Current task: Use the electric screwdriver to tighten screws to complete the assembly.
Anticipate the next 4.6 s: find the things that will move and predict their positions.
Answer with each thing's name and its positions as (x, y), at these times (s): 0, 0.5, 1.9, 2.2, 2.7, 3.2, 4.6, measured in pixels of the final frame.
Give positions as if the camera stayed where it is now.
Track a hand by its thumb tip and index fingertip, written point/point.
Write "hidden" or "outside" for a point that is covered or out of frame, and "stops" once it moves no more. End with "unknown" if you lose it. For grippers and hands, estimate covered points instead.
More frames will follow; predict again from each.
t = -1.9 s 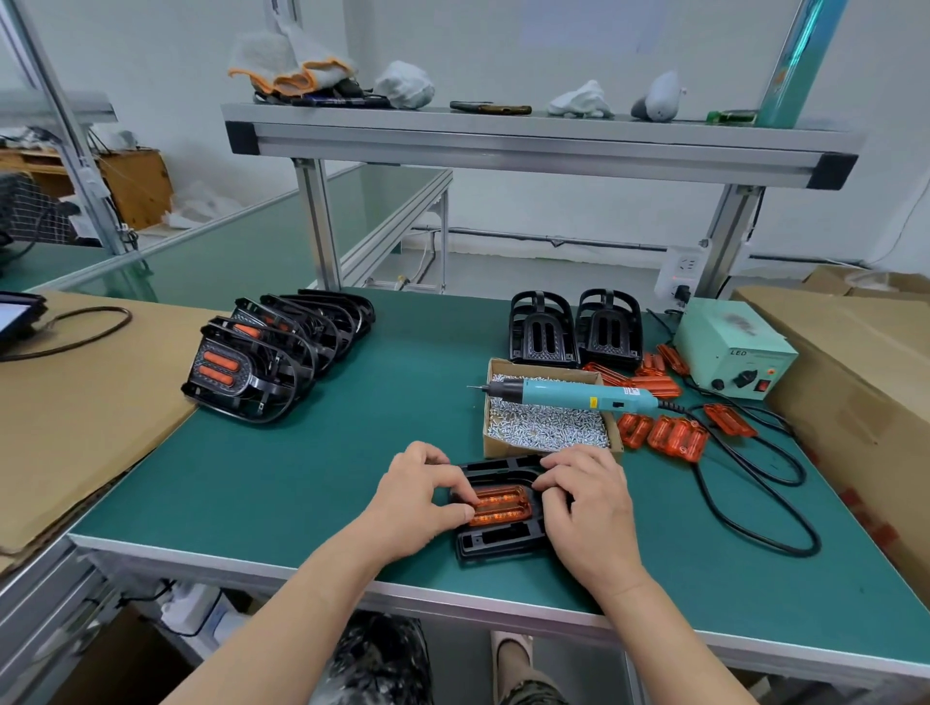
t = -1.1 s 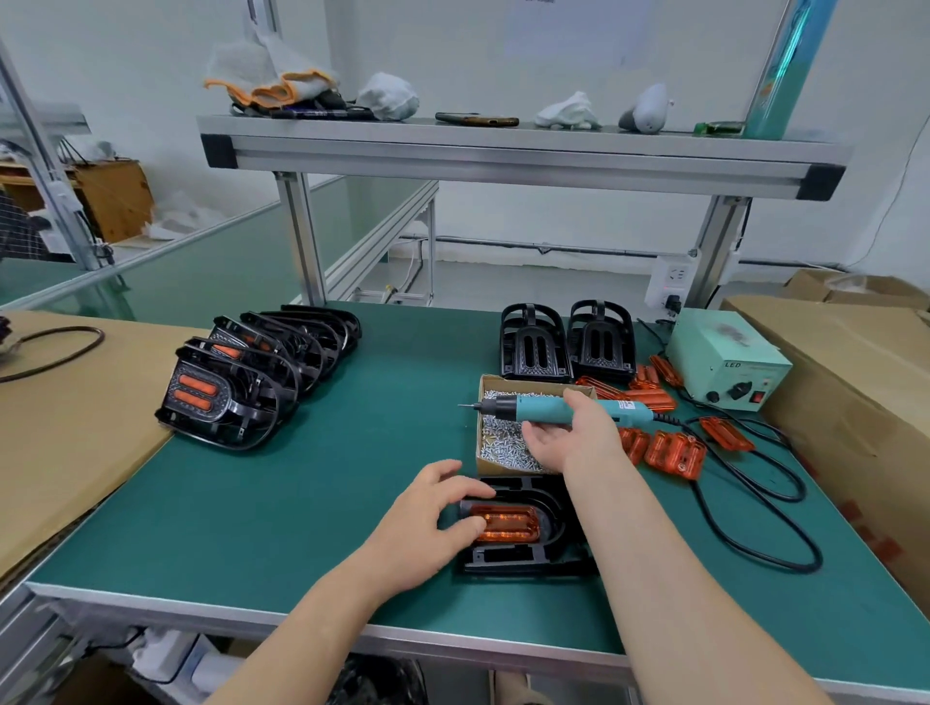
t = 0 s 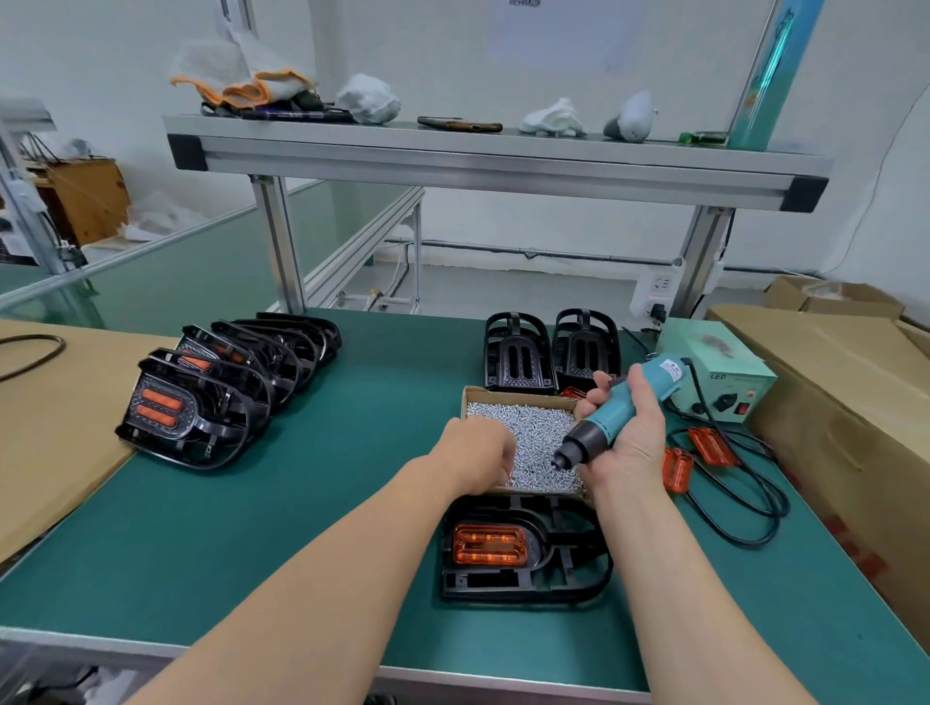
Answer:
teal electric screwdriver: (622, 408) (626, 412) (640, 423) (636, 428) (640, 433) (655, 419) (585, 400)
left hand: (498, 463)/(509, 468) (505, 473)/(495, 467) (498, 527)/(495, 520) (493, 525)/(494, 508) (485, 526)/(514, 484) (509, 568)/(489, 501) (510, 573)/(498, 537)
right hand: (619, 364)/(606, 376) (600, 370)/(609, 377) (614, 376)/(622, 392) (609, 382)/(615, 397) (614, 390)/(619, 406) (619, 386)/(628, 407) (540, 396)/(555, 411)

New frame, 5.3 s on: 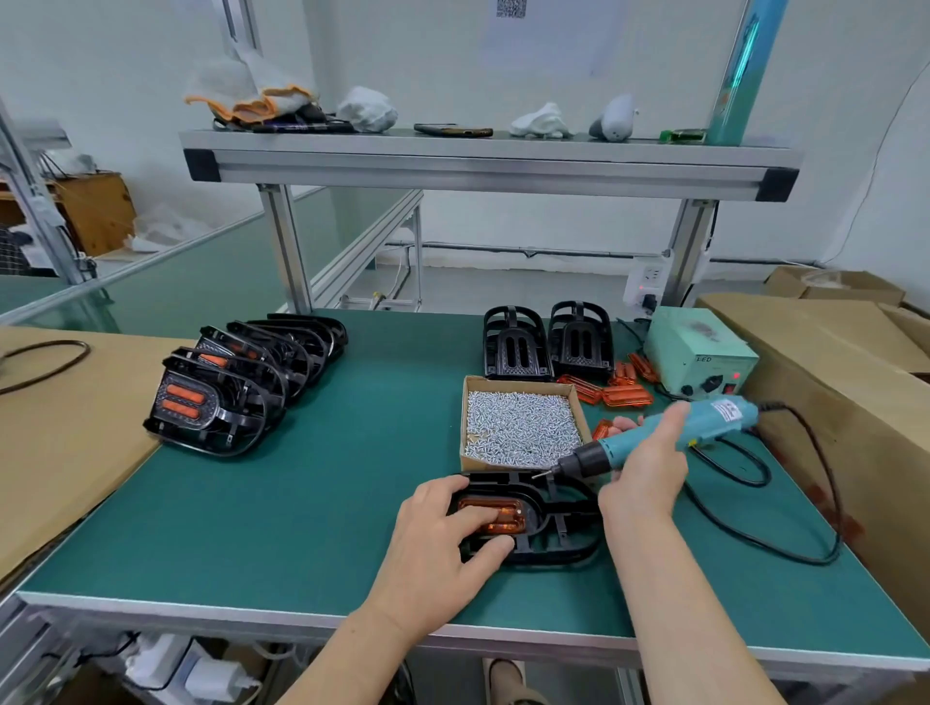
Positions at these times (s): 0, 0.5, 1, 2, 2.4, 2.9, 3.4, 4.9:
teal electric screwdriver: (654, 438) (651, 447) (652, 445) (652, 454) (657, 443) (647, 416) (636, 409) (571, 386)
left hand: (508, 537)/(501, 512) (499, 507)/(493, 492) (511, 450)/(523, 436) (495, 458)/(487, 453) (478, 477)/(489, 474) (492, 510)/(491, 499) (487, 516)/(487, 502) (496, 558)/(442, 458)
right hand: (679, 400)/(648, 416) (661, 423)/(643, 428) (659, 422)/(646, 429) (645, 412)/(642, 424) (645, 396)/(641, 408) (620, 373)/(630, 384) (606, 366)/(616, 378) (531, 362)/(546, 373)

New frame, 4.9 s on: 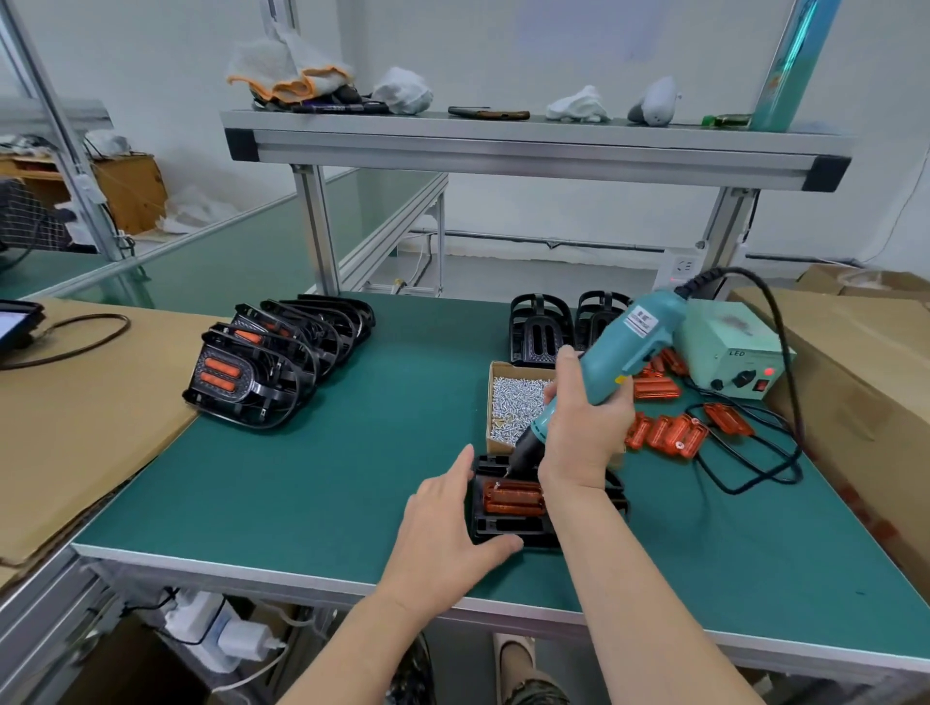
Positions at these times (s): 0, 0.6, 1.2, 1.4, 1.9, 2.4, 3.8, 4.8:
teal electric screwdriver: (603, 372) (559, 361) (531, 358) (538, 360) (595, 358) (594, 389) (578, 401) (578, 401)
black tail light with orange lens: (541, 504) (538, 502) (537, 502) (539, 501) (541, 502) (542, 502) (543, 502) (528, 482)
left hand: (521, 538)/(469, 439) (514, 524)/(459, 441) (517, 526)/(451, 434) (517, 525)/(449, 431) (513, 524)/(447, 430) (514, 523)/(448, 431) (513, 523)/(451, 433) (462, 468)/(427, 437)
right hand: (564, 347)/(578, 358) (516, 348)/(529, 357) (493, 359)/(506, 371) (498, 359)/(510, 372) (571, 327)/(576, 344) (608, 369)/(596, 380) (592, 405)/(585, 411) (591, 501)/(575, 475)

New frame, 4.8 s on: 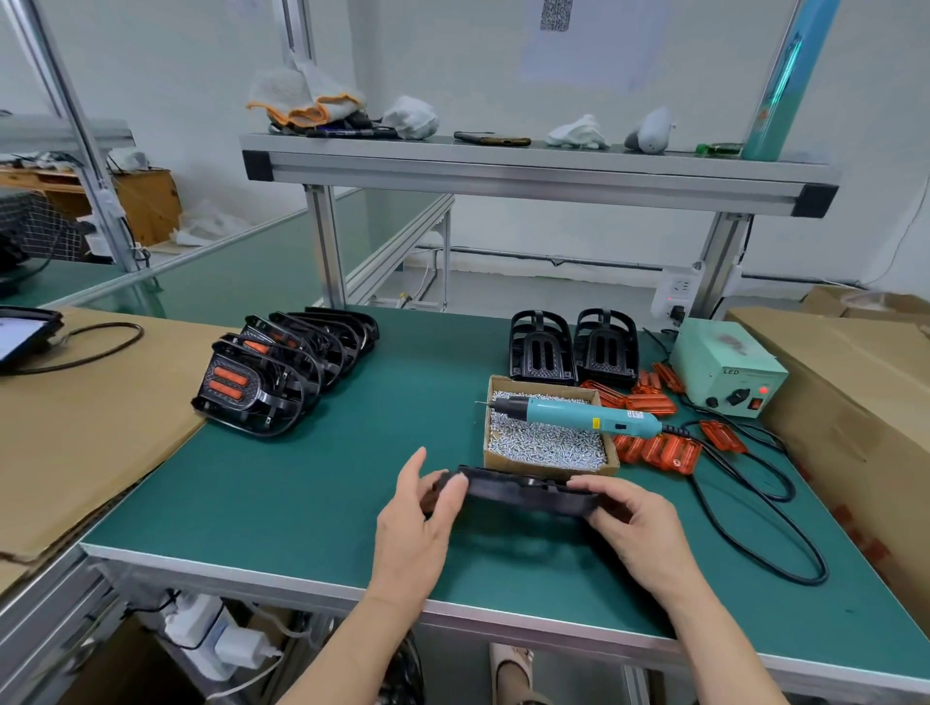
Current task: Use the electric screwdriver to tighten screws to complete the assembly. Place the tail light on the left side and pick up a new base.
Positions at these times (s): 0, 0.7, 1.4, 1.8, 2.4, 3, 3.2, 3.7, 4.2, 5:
black tail light with orange lens: (523, 493) (450, 442) (324, 402) (229, 415) (244, 419) (243, 420) (242, 415) (254, 420) stops
left hand: (458, 477)/(426, 447) (414, 466)/(409, 478) (304, 447)/(313, 453) (215, 449)/(211, 452) (245, 419)/(227, 431) (231, 451)/(205, 456) (253, 452)/(229, 447) (465, 457)/(458, 444) (479, 458)/(463, 454) (470, 471)/(457, 460)
right hand: (585, 514)/(569, 487) (504, 475)/(493, 473) (492, 482)/(487, 463) (494, 481)/(484, 466) (493, 481)/(483, 466) (496, 484)/(484, 466) (496, 485)/(483, 468) (498, 487)/(482, 465) (503, 431)/(488, 431) (538, 345)/(549, 327)

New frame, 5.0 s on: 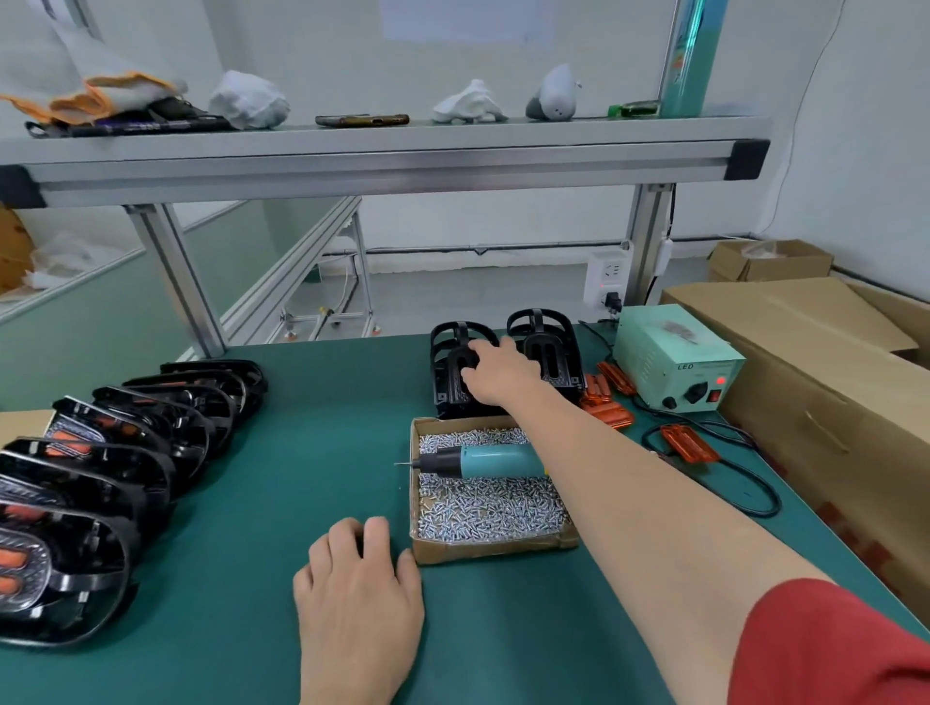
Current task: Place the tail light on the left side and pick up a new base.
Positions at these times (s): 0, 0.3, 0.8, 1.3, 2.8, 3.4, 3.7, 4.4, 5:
black plastic base: (466, 368) (466, 368) (471, 367) (477, 372) (451, 476) (449, 511) (468, 520) (496, 598) (492, 609)
left hand: (400, 561)/(382, 551) (403, 555)/(384, 547) (399, 556)/(380, 549) (399, 553)/(377, 545) (376, 546)/(372, 542) (466, 611)/(450, 541) (485, 634)/(449, 529) (484, 696)/(434, 543) (493, 690)/(432, 542)
right hand: (466, 368)/(476, 342) (469, 380)/(497, 341) (480, 371)/(503, 344) (489, 379)/(502, 357) (472, 501)/(479, 451) (467, 547)/(477, 494) (482, 525)/(471, 499) (574, 502)/(554, 499) (578, 535)/(557, 532)

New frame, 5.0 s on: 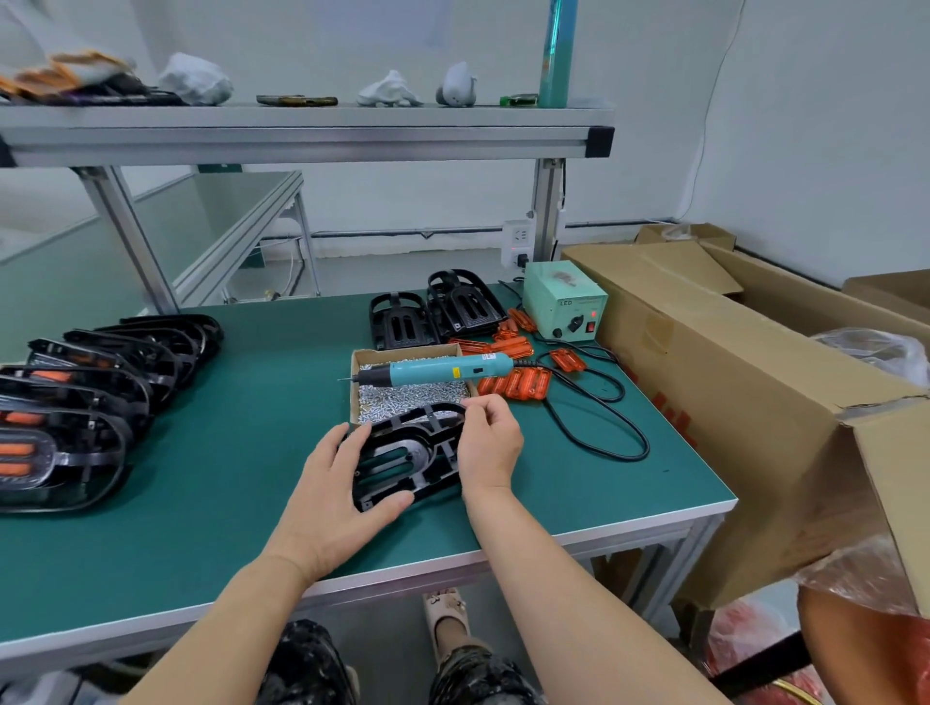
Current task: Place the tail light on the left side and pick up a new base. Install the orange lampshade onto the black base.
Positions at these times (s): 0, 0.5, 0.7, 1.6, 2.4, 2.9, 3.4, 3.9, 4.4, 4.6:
black plastic base: (410, 455) (410, 461) (412, 466) (418, 464) (411, 465) (394, 478) stops
orange lampshade: hidden hidden (534, 383) (536, 384) (455, 411) (383, 442) stops
left hand: (407, 492)/(367, 420) (391, 482)/(357, 413) (392, 476)/(363, 426) (391, 475)/(371, 433) (383, 467)/(362, 427) (369, 459)/(348, 417) (375, 463)/(360, 428) (378, 461)/(359, 432) stops
right hand: (475, 411)/(460, 409) (480, 422)/(462, 411) (483, 424)/(466, 414) (551, 400)/(539, 382) (484, 408)/(464, 397) (408, 421)/(395, 413) (410, 417)/(391, 414) (421, 428)/(410, 408) (427, 440)/(410, 430) (419, 445)/(408, 434)

